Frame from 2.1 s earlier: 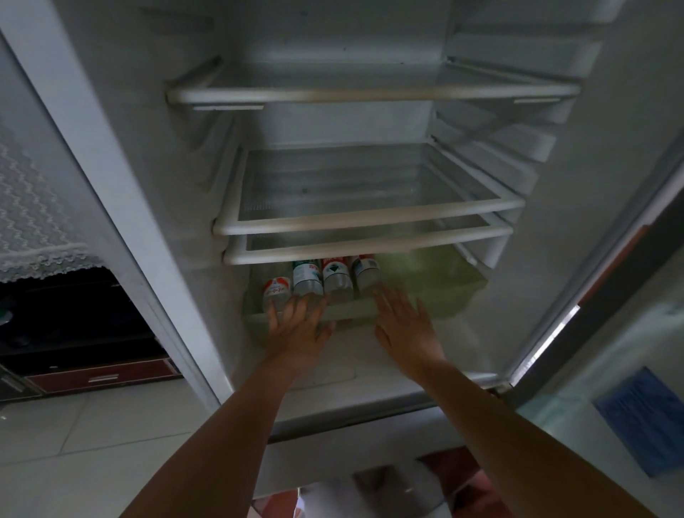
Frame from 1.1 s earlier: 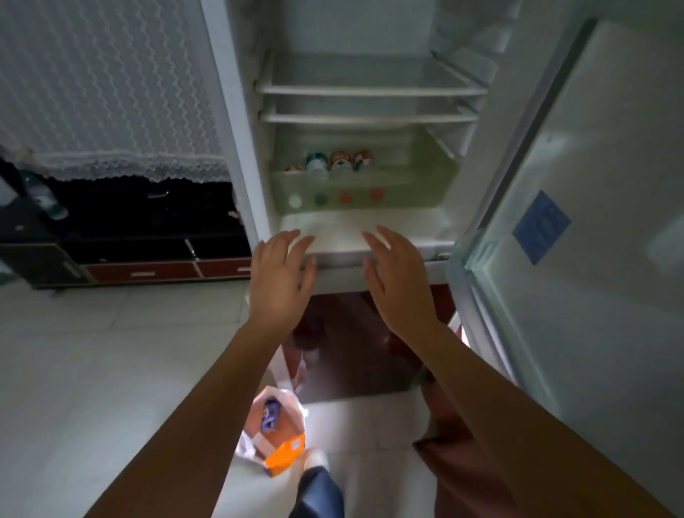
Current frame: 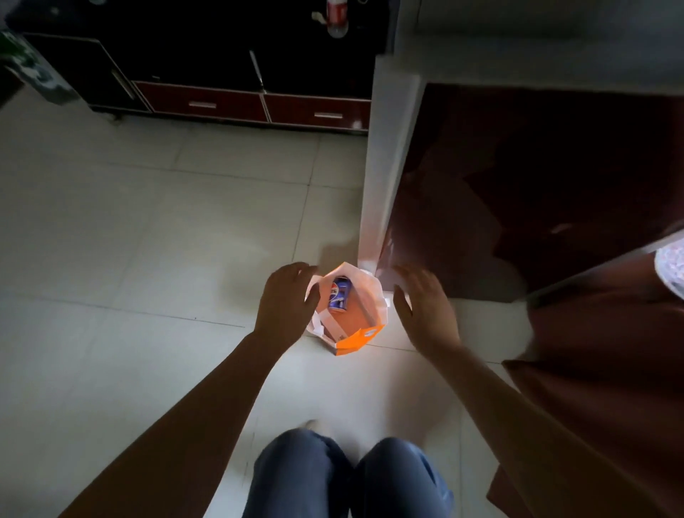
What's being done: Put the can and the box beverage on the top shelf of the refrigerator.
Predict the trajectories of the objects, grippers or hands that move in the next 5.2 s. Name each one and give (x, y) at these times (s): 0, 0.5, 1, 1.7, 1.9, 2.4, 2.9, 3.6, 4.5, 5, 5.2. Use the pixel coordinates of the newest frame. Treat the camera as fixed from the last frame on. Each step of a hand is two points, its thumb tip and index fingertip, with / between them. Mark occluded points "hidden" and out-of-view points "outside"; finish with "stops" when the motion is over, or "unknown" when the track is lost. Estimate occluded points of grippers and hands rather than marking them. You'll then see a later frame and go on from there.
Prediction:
blue Pepsi can: (340, 294) (340, 294) (340, 294) (337, 299) (340, 299) (358, 284) (568, 163) hidden hidden hidden hidden
peach drink carton: (332, 326) (332, 326) (332, 326) (325, 325) (325, 322) (303, 317) hidden hidden hidden hidden hidden
left hand: (315, 285)/(312, 277) (330, 301)/(330, 289) (334, 315)/(322, 310) (326, 315)/(310, 312) (326, 310)/(312, 304) (316, 291)/(297, 291) (292, 151)/(249, 136) unknown
right hand: (394, 286)/(390, 270) (350, 294)/(349, 285) (344, 295)/(349, 291) (330, 304)/(342, 298) (333, 306)/(347, 297) (338, 301)/(353, 297) (445, 189)/(447, 214) unknown

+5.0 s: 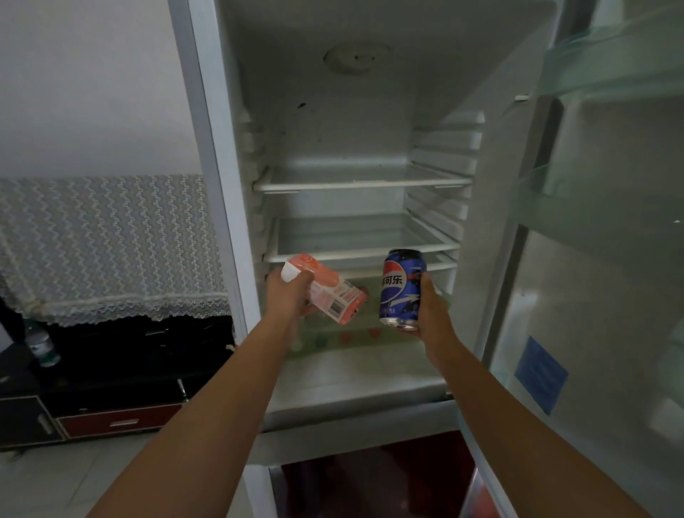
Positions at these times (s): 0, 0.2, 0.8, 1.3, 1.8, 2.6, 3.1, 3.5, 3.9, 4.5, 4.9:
blue Pepsi can: (402, 288) (394, 265) (395, 223) (410, 219) (415, 217) (407, 214) (405, 213) (404, 212) (401, 207) stops
peach drink carton: (325, 288) (322, 260) (336, 227) (355, 221) (362, 220) (357, 222) (359, 223) (359, 222) (365, 220) (380, 220) (409, 234)
left hand: (313, 277)/(306, 271) (309, 249)/(300, 243) (326, 213)/(320, 215) (346, 208)/(337, 206) (350, 205)/(343, 206) (344, 207)/(339, 210) (345, 212)/(340, 212) (345, 212)/(339, 212) (353, 210)/(345, 210) (374, 217)/(361, 213) (359, 232)/(354, 222)
right hand: (420, 274)/(396, 284) (409, 250)/(388, 260) (388, 222)/(404, 218) (399, 220)/(416, 210) (406, 220)/(423, 213) (390, 221)/(419, 207) (403, 222)/(417, 214) (404, 219)/(419, 207) (391, 221)/(399, 209) (379, 242)/(387, 230) (405, 253)/(422, 241)

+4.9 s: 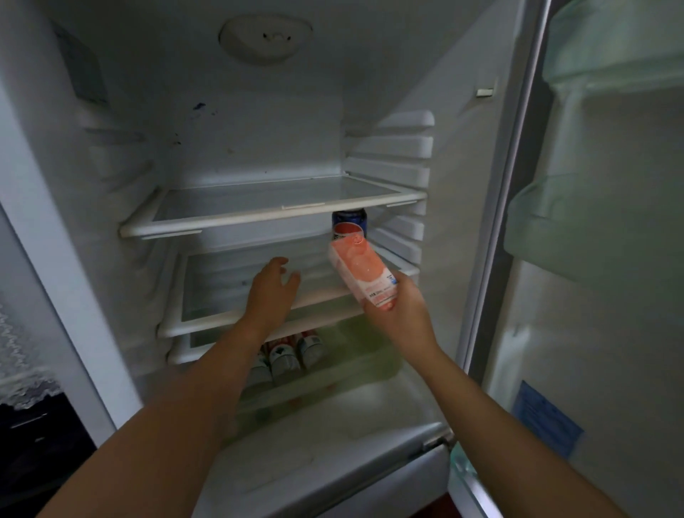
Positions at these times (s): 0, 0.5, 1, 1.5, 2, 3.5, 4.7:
peach drink carton: (363, 271) (409, 257) (380, 162) (345, 116) (331, 145) (345, 152) (352, 153)
left hand: (296, 270)/(287, 257) (309, 285)/(296, 285) (304, 281)/(297, 291) (306, 285)/(298, 286) (307, 286)/(299, 283) (308, 287)/(300, 285) (264, 444)/(267, 394)
right hand: (361, 296)/(380, 276) (406, 283)/(427, 264) (394, 176)/(379, 173) (356, 141)/(353, 145) (346, 166)/(355, 163) (328, 169)/(372, 154) (501, 407)/(483, 359)

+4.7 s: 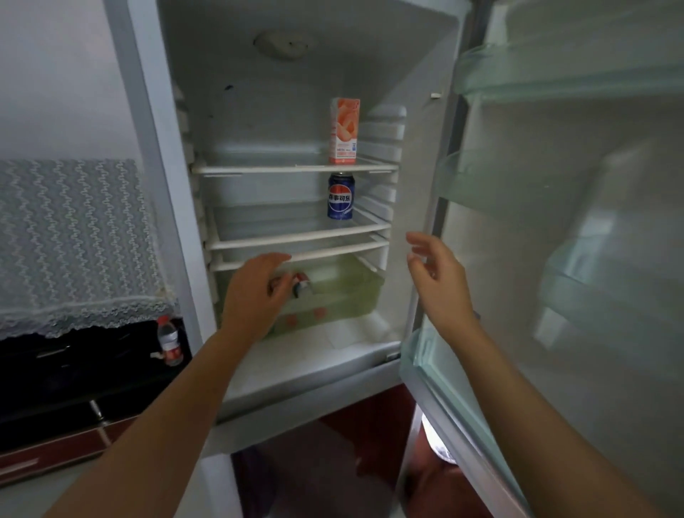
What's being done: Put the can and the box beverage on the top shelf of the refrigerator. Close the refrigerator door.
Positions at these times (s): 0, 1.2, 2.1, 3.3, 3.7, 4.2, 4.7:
upper refrigerator door, dark red outside and white inside: (572, 240) (572, 240) outside (610, 391) (462, 285) (336, 212) (316, 194)
left hand: (291, 270)/(290, 259) outside/(480, 468) outside (342, 407)/(326, 272) (331, 319)/(266, 119) (191, 244)/(92, 120) (174, 214)/(99, 119)
right hand: (410, 254)/(404, 233) outside outside outside (386, 399)/(404, 313) (273, 311)/(265, 258) (238, 279)/(235, 235)

